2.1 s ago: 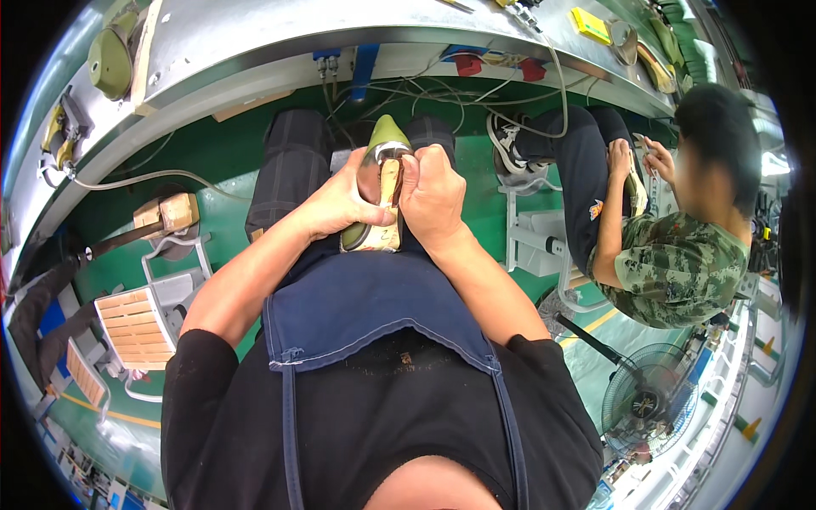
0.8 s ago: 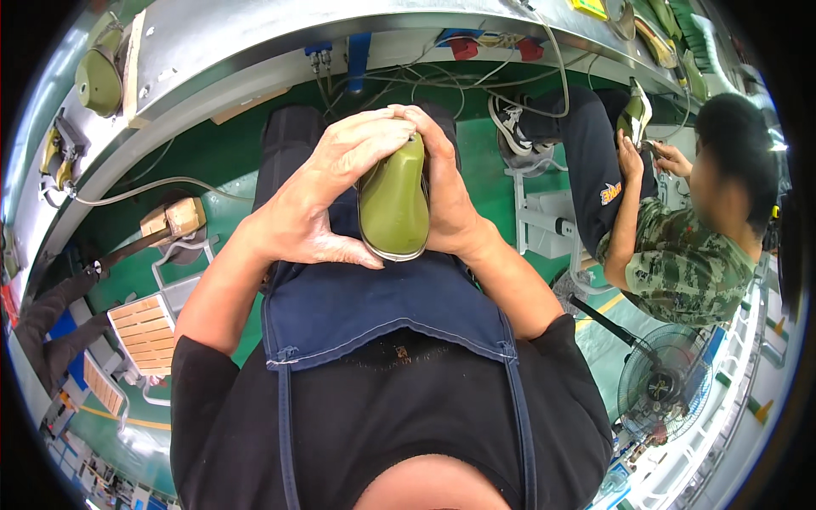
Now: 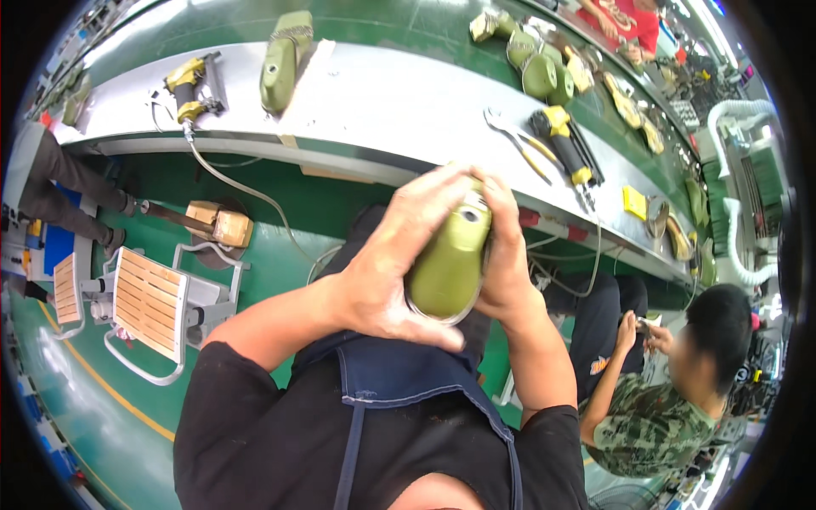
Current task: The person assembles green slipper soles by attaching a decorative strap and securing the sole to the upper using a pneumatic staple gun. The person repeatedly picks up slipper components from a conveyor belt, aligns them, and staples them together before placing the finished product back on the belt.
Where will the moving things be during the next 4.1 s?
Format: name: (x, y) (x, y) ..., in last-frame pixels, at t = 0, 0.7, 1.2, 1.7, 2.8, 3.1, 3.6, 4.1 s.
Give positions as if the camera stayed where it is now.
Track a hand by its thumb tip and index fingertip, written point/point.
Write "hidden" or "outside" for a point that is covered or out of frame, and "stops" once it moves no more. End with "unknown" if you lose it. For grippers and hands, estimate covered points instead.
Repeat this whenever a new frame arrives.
green shoe last with glitter-strap sandal: (450, 255) (324, 90) (336, 42) (357, 12) outside stops
green shoe last with glitter-strap sandal: (284, 61) (284, 61) (293, 32) (327, 4) outside stops
left hand: (457, 335)/(464, 184) (324, 129)/(284, 96) (327, 54)/(288, 36) (355, 4)/outside (486, 37)/(457, 13) (505, 66)/(484, 36) (500, 44)/(470, 18) (489, 30)/(457, 15)
right hand: (433, 246)/(480, 182) (409, 127)/(418, 77) (495, 122)/(504, 104) (488, 111)/(498, 92) (472, 99)/(481, 78) (469, 102)/(478, 81) (464, 101)/(472, 80) (457, 96)/(464, 76)

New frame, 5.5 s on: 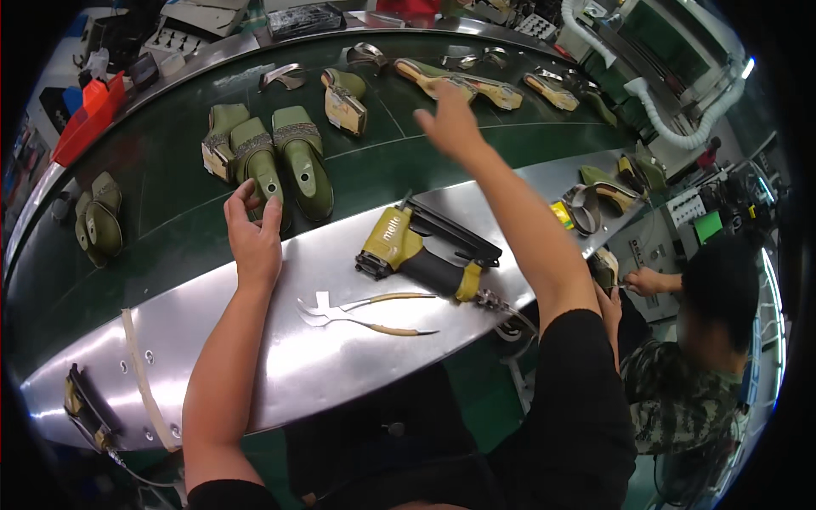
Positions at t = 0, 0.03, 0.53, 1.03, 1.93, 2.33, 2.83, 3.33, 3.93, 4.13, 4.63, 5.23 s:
green shoe last with glitter-strap sandal: (431, 79) (431, 79) (407, 79) (428, 85) (228, 373) (233, 350) (242, 334) (252, 348) (260, 377) (259, 382) (264, 377) (272, 381)
metallic loop strap: (366, 55) (366, 55) (366, 55) (366, 55) (366, 55) (366, 55) (334, 57) (321, 67) (323, 114) (353, 116) (334, 110) (236, 497)
green shoe last with tan sole: (343, 102) (343, 102) (343, 102) (343, 102) (343, 102) (343, 102) (343, 102) (343, 102) (282, 132) (292, 130) (288, 148) (288, 148)
left hand: (273, 197)/(254, 182) (272, 196)/(254, 182) (261, 197)/(240, 182) (255, 213)/(227, 197) (231, 339)/(236, 291) (228, 292)/(233, 279) (232, 279)/(235, 270) (236, 281)/(240, 272) (235, 313)/(241, 306) (226, 319)/(233, 312) (230, 318)/(238, 306) (177, 470)/(196, 441)
right hand: (411, 118)/(422, 88) (421, 112)/(434, 84) (427, 95)/(445, 72) (427, 103)/(440, 93) (243, 268)/(205, 265) (327, 82)/(335, 68) (330, 74)/(332, 55) (329, 85)/(327, 82) (302, 141)/(320, 136) (328, 137)/(340, 130) (330, 135)/(323, 121) outside

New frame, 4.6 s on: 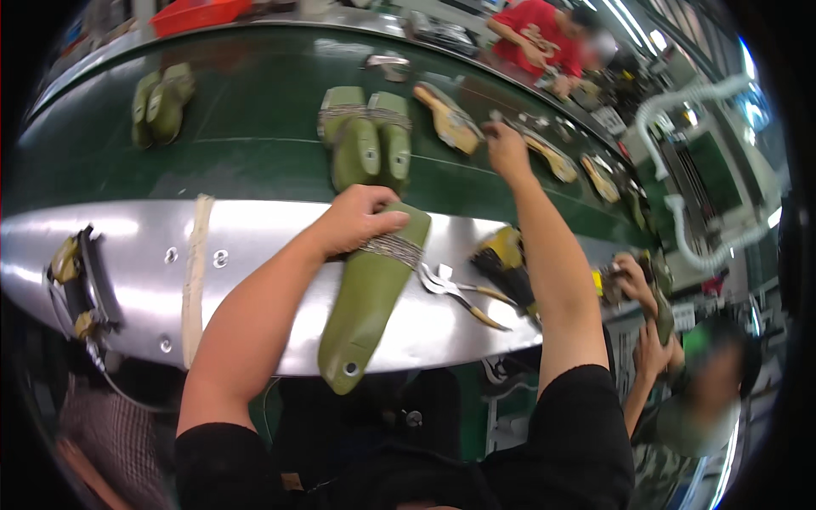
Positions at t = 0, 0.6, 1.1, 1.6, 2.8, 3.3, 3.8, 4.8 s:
green shoe last with glitter-strap sandal: (374, 293) (377, 300) (377, 300) (377, 300) (379, 303) (394, 301) (444, 443) (415, 455)
metallic loop strap: (495, 122) outside hidden hidden outside outside outside (455, 453)
left hand: (405, 220)/(399, 217) (411, 308)/(414, 291) (431, 478)/(439, 449) (444, 507)/(440, 456) (420, 377)/(422, 367) (415, 382)/(432, 361) outside/(502, 484) (443, 463)/(443, 458)
right hand: (491, 137)/(488, 126) (495, 390)/(490, 377) outside/(556, 474) (517, 459)/(478, 434) (362, 473)/(395, 445) (349, 443)/(456, 395) (518, 494)/(494, 468) (448, 445)/(449, 434)

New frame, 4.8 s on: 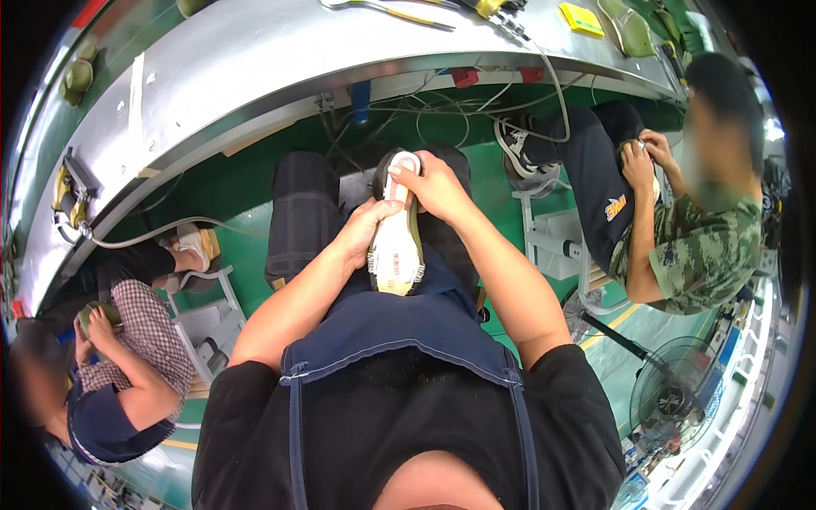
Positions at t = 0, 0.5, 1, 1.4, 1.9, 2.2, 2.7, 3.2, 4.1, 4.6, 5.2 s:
green shoe last with glitter-strap sandal: (396, 227) (393, 217) (393, 198) (395, 195) (396, 199) (398, 199) (398, 199) (395, 206) (385, 229) (379, 227) (371, 229)
metallic loop strap: (386, 166) (401, 151) (405, 137) (406, 136) (407, 139) (410, 140) (411, 140) (407, 144) (392, 163) (384, 163) (370, 167)
yellow-handled pliers: (380, 8) (380, 8) (380, 8) (380, 8) (380, 8) (380, 8) (380, 8) (380, 8) (380, 8) (380, 8) (373, 64)
left hand: (395, 203)/(402, 203) (386, 152)/(391, 151) (397, 140)/(399, 135) (397, 146)/(399, 134) (398, 146)/(402, 134) (403, 141)/(406, 135) (406, 143)/(406, 137) (401, 151)/(398, 142) (387, 231)/(381, 224) (379, 232)/(369, 221) (367, 235)/(350, 187)
right hand: (393, 171)/(408, 170) (411, 162)/(411, 160) (416, 146)/(414, 133) (416, 144)/(416, 131) (415, 151)/(415, 137) (418, 148)/(419, 138) (419, 144)/(417, 142) (411, 152)/(416, 150) (380, 213)/(378, 227) (368, 120)/(385, 93) (356, 93)/(352, 62)

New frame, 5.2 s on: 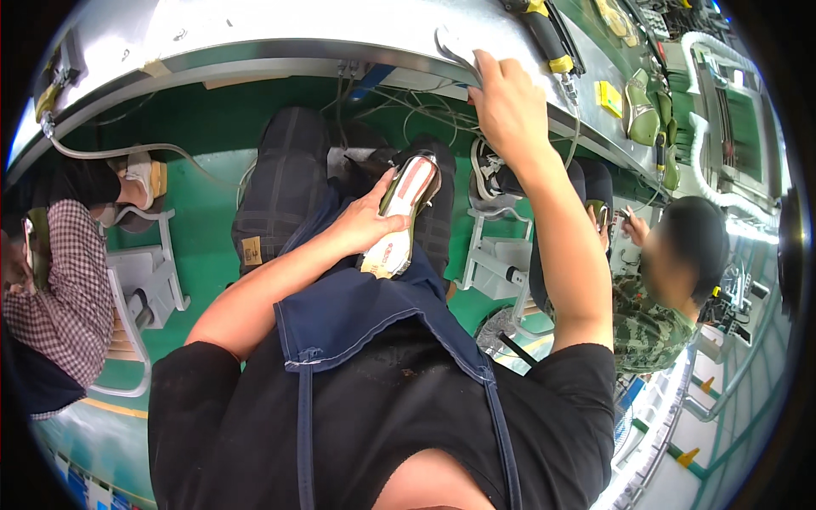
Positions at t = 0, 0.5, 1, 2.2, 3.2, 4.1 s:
green shoe last with glitter-strap sandal: (402, 217) (395, 216) (396, 214) (403, 209) (430, 192) (414, 201)
metallic loop strap: (426, 157) (418, 155) (418, 154) (429, 152) (453, 142) (442, 147)
yellow-handled pliers: (468, 65) (428, 200) (425, 200) (466, 158) (465, 149) (449, 197)
left hand: (406, 224)/(388, 168) (400, 221)/(383, 165) (399, 221)/(383, 167) (409, 209)/(389, 162) (441, 147)/(448, 134) (431, 207)/(423, 191)
right hand: (470, 90)/(482, 62) (445, 219)/(441, 206) (430, 219)/(438, 204) (441, 168)/(454, 156) (468, 144)/(467, 141) (434, 185)/(447, 178)

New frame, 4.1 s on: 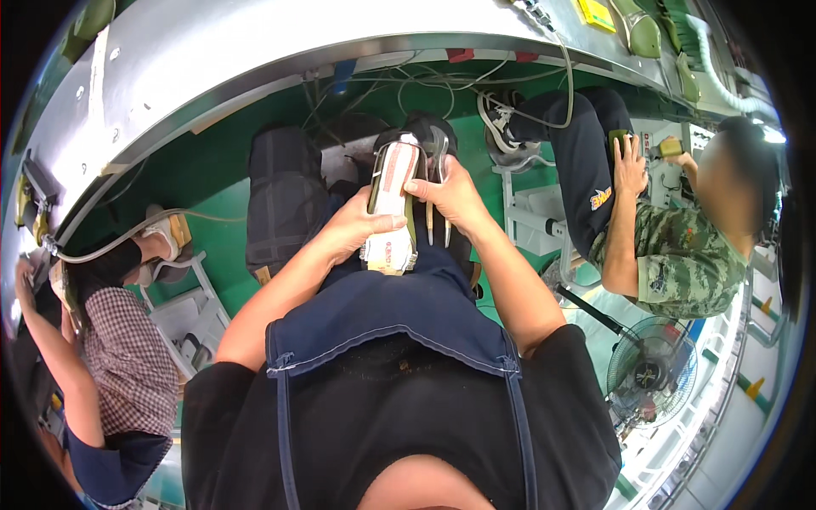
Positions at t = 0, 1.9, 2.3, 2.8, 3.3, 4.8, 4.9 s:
metallic loop strap: (405, 138) (394, 146) (390, 146) (390, 147) (392, 147) (409, 139) (410, 141)
yellow-handled pliers: (437, 185) (434, 198) (428, 195) (424, 191) (427, 191) (447, 199) (446, 207)
left hand: (404, 212)/(401, 190) (388, 225)/(392, 215) (387, 226)/(392, 214) (386, 226)/(391, 213) (387, 228)/(389, 204) (409, 185)/(400, 201) (406, 190)/(396, 205)
right hand: (406, 184)/(427, 166) (450, 210)/(451, 200) (446, 207)/(445, 199) (440, 203)/(439, 192) (445, 202)/(442, 190) (453, 223)/(451, 204) (469, 212)/(466, 197)

